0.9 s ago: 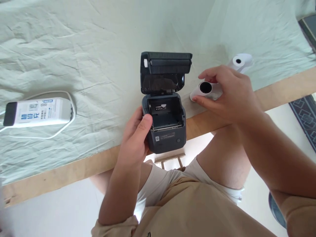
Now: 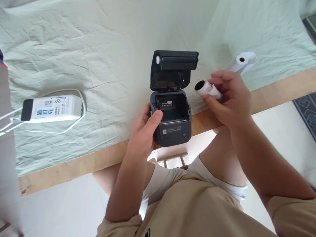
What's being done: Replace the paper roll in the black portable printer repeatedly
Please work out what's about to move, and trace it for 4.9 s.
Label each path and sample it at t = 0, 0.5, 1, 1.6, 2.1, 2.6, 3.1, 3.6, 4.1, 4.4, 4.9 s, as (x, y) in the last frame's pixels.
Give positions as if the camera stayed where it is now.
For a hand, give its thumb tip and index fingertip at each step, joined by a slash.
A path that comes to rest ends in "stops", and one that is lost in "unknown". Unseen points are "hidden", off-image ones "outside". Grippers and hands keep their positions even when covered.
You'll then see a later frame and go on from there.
white paper roll with wide black core: (208, 90) (178, 106) (172, 107) (171, 116) (173, 117) (179, 134) (179, 133) (179, 134) (178, 134) (178, 134) (180, 130)
left hand: (165, 103)/(167, 103) (162, 105)/(167, 104) (160, 104)/(166, 105) (165, 108)/(165, 105) (177, 124)/(164, 104) (174, 119)/(166, 104) (173, 107)/(173, 109) (171, 109)/(172, 107) (170, 111)/(167, 103) (161, 110)/(169, 105) (169, 110)/(167, 107)
right hand: (201, 98)/(209, 77) (175, 108)/(174, 107) (181, 104)/(175, 115) (175, 127)/(177, 134) (195, 100)/(199, 56) (185, 114)/(177, 88) (179, 120)/(176, 90) (186, 120)/(175, 88) (187, 110)/(174, 92) (182, 117)/(173, 92) (182, 117)/(172, 93)

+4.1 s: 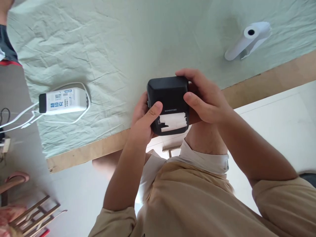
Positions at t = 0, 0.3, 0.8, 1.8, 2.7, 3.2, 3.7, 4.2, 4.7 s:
black portable printer: (168, 104) (167, 104) (168, 99) (171, 100) (169, 97) (169, 100) stops
white paper roll with wide black core: (173, 121) (172, 121) (173, 117) (174, 119) (174, 115) (169, 97) (207, 67) (211, 69) (199, 69)
left hand: (163, 98)/(162, 90) (155, 97)/(163, 92) (159, 95)/(162, 94) (162, 94)/(165, 87) (155, 91)/(154, 101) (153, 86)/(162, 90) (154, 88)/(163, 91) (152, 90)/(163, 91) (152, 88)/(161, 92)
right hand: (181, 96)/(169, 78) (176, 104)/(168, 78) (176, 104)/(167, 79) (180, 104)/(173, 76) unknown

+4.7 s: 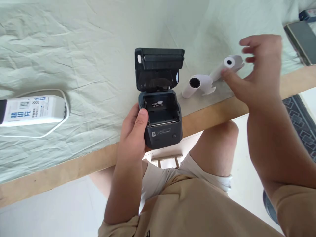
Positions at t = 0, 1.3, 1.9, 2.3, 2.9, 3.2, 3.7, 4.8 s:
white paper roll with narrow core: (222, 69) (162, 109) (165, 120) (169, 133) (168, 134) (168, 134) (164, 136) (239, 83)
left hand: (146, 104)/(154, 107) (146, 105)/(157, 106) (165, 120)/(143, 92) (165, 123)/(143, 95) (157, 114)/(154, 102) (143, 107)/(155, 99) (140, 107)/(150, 109) (142, 107)/(154, 105)
right hand: (222, 75)/(231, 45) (173, 105)/(166, 113) (186, 108)/(182, 98) (187, 106)/(189, 92) (168, 119)/(192, 119) (167, 120)/(189, 119) (170, 130)/(191, 118) (229, 78)/(231, 82)

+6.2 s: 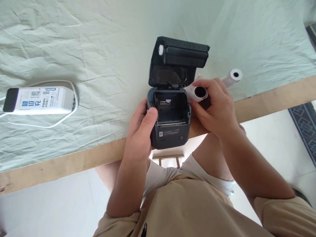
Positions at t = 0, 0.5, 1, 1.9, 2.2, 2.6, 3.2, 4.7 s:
white paper roll with wide black core: (198, 94) (200, 93) (200, 92) (173, 112) (171, 116) stops
left hand: (156, 100)/(165, 99) (156, 100)/(164, 100) (157, 100)/(163, 97) (156, 101)/(163, 98) (160, 107)/(159, 98) (166, 111)/(158, 97) (173, 121)/(154, 93) (175, 119)/(155, 94)
right hand: (193, 102)/(190, 86) (195, 102)/(193, 84) (191, 102)/(193, 80) (185, 113)/(182, 124) (173, 138)/(175, 131) (178, 137)/(177, 131) (180, 125)/(184, 111) (175, 129)/(174, 122)

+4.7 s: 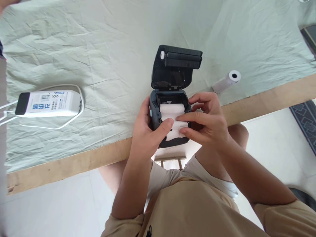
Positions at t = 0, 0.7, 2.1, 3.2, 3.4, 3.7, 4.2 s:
white paper roll with wide black core: (173, 115) (173, 114) (175, 115) (179, 129) stops
left hand: (177, 118)/(157, 96) (175, 115)/(158, 96) (174, 116)/(160, 96) (171, 111)/(164, 99) (171, 110)/(164, 96) (170, 113)/(165, 95) (150, 100)/(157, 95)
right hand: (177, 128)/(176, 122) (178, 129)/(176, 120) (187, 97)/(203, 52) (178, 116)/(174, 94) (177, 115)/(173, 94) (176, 115)/(172, 95) (181, 120)/(175, 94)

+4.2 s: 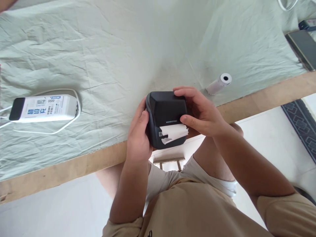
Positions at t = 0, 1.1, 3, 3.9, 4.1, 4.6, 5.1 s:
white paper roll with wide black core: (174, 132) (172, 133) (295, 94) (239, 74) stops
white paper roll with narrow core: (219, 84) (219, 84) (219, 84) (204, 96) (204, 93) (212, 90) (169, 110)
left hand: (146, 104)/(153, 98) (147, 102)/(153, 102) (150, 102)/(160, 102) (153, 102)/(157, 96) (153, 102)/(157, 96) (157, 104)/(158, 96) (157, 107)/(158, 99)
right hand: (176, 122)/(170, 96) (176, 132)/(169, 96) (273, 95)/(267, 91) (204, 100)/(195, 83) (202, 101)/(198, 82) (210, 92)/(203, 83) (170, 115)/(173, 115)

